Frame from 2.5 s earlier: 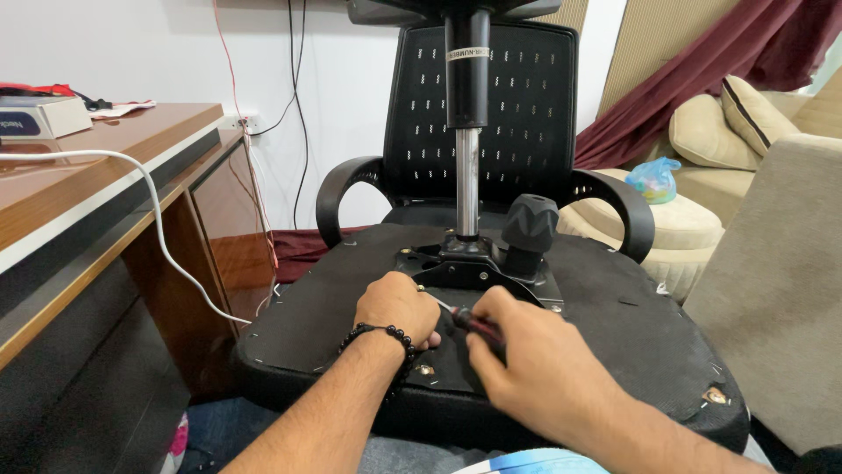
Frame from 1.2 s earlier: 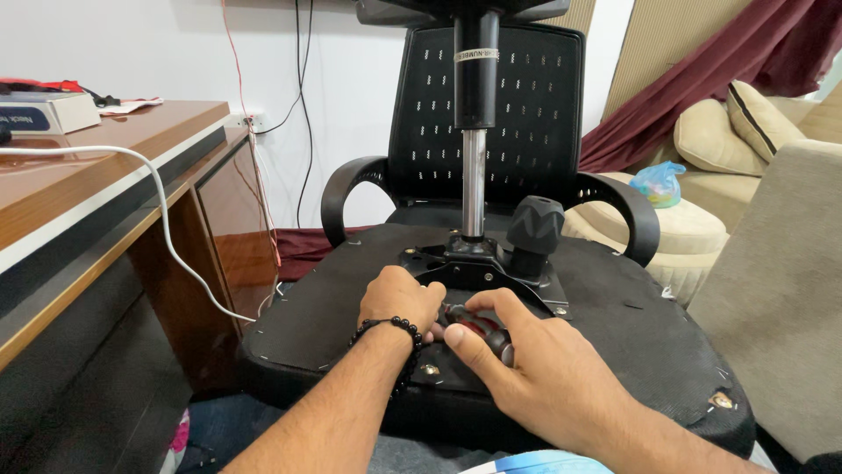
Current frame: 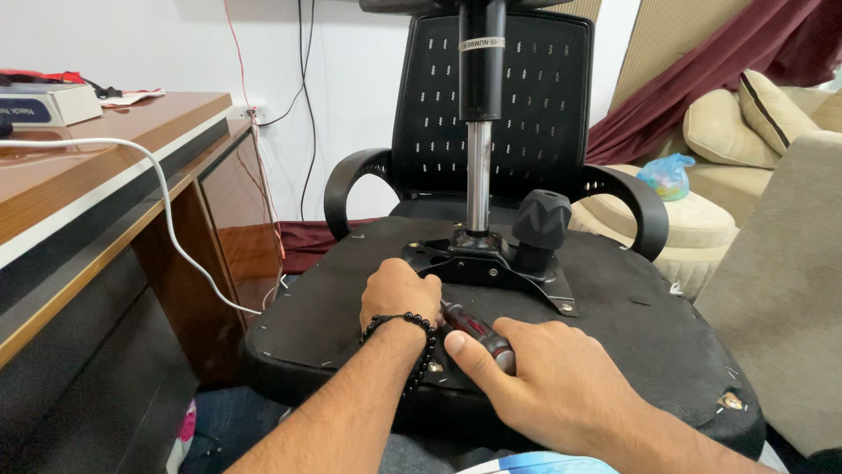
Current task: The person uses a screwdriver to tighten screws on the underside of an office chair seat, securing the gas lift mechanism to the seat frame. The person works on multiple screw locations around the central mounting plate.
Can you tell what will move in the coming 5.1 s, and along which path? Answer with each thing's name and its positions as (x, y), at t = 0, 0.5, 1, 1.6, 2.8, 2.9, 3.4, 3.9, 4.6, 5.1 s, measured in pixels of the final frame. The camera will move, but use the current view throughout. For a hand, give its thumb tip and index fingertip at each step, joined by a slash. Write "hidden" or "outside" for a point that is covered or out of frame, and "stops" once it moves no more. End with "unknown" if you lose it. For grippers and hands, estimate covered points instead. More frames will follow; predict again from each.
red and black screwdriver: (474, 329) (479, 329) (471, 315) (493, 315) (499, 313) (497, 306) (504, 299) stops
left hand: (426, 283)/(427, 303) (426, 278)/(427, 298) (444, 288)/(441, 311) (438, 284)/(439, 310) (431, 282)/(432, 272) (432, 290)/(439, 274) (441, 296)/(442, 301) (447, 301)/(441, 305) (470, 299)/(449, 303) (467, 296)/(449, 298)
right hand: (450, 345)/(507, 380) (486, 360)/(499, 336) (479, 316)/(520, 363) (490, 336)/(506, 312) (496, 334)/(511, 294) (496, 326)/(522, 286) (532, 266)/(536, 288) (536, 271)/(565, 345) (541, 272)/(558, 345) (520, 311)/(538, 289)

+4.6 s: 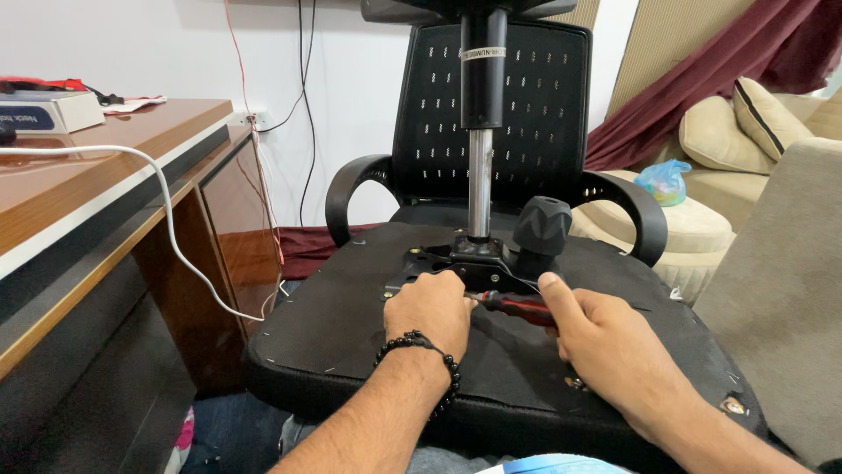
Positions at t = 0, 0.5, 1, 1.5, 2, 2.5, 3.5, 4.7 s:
red and black screwdriver: (510, 304) (510, 303) (508, 302) (506, 301) (508, 300) (508, 305) (520, 292) (530, 281)
left hand: (472, 304)/(451, 307) (469, 301)/(451, 303) (470, 301)/(449, 302) (474, 300)/(447, 305) (471, 300)/(445, 303) (463, 299)/(444, 303) (428, 287)/(420, 279) (432, 265)/(418, 251)
right hand: (544, 278)/(560, 350) (522, 317)/(540, 294) (517, 321)/(533, 291) (528, 308)/(547, 309) (540, 277)/(541, 312) (517, 329)/(515, 292) (564, 282)/(558, 286) (593, 275)/(575, 280)

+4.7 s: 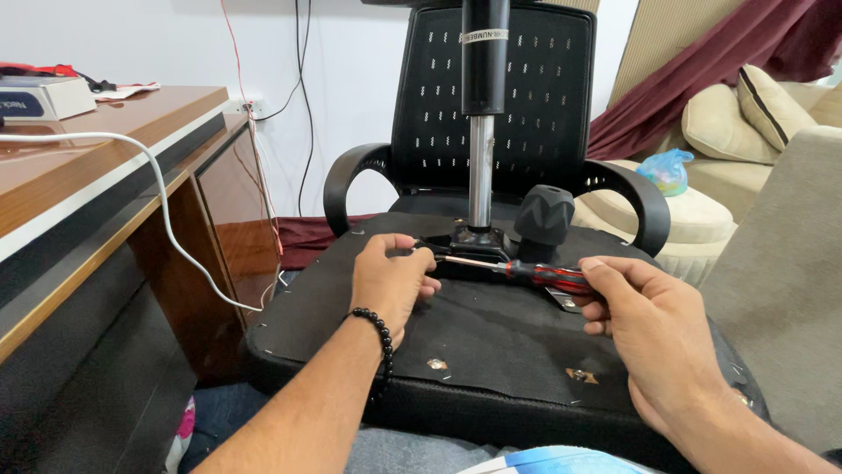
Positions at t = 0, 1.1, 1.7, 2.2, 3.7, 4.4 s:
red and black screwdriver: (529, 273) (536, 265) (523, 292) (521, 292) (514, 326) (535, 298)
left hand: (429, 256)/(415, 243) (429, 251)/(436, 260) (430, 277)/(423, 281) (427, 279)/(431, 274) (428, 291)/(427, 276) (435, 291)/(436, 287)
right hand: (593, 266)/(575, 272) (602, 262)/(585, 266) (574, 277)/(563, 281) (571, 274)/(561, 278) (543, 344)/(545, 344) (545, 316)/(558, 283)

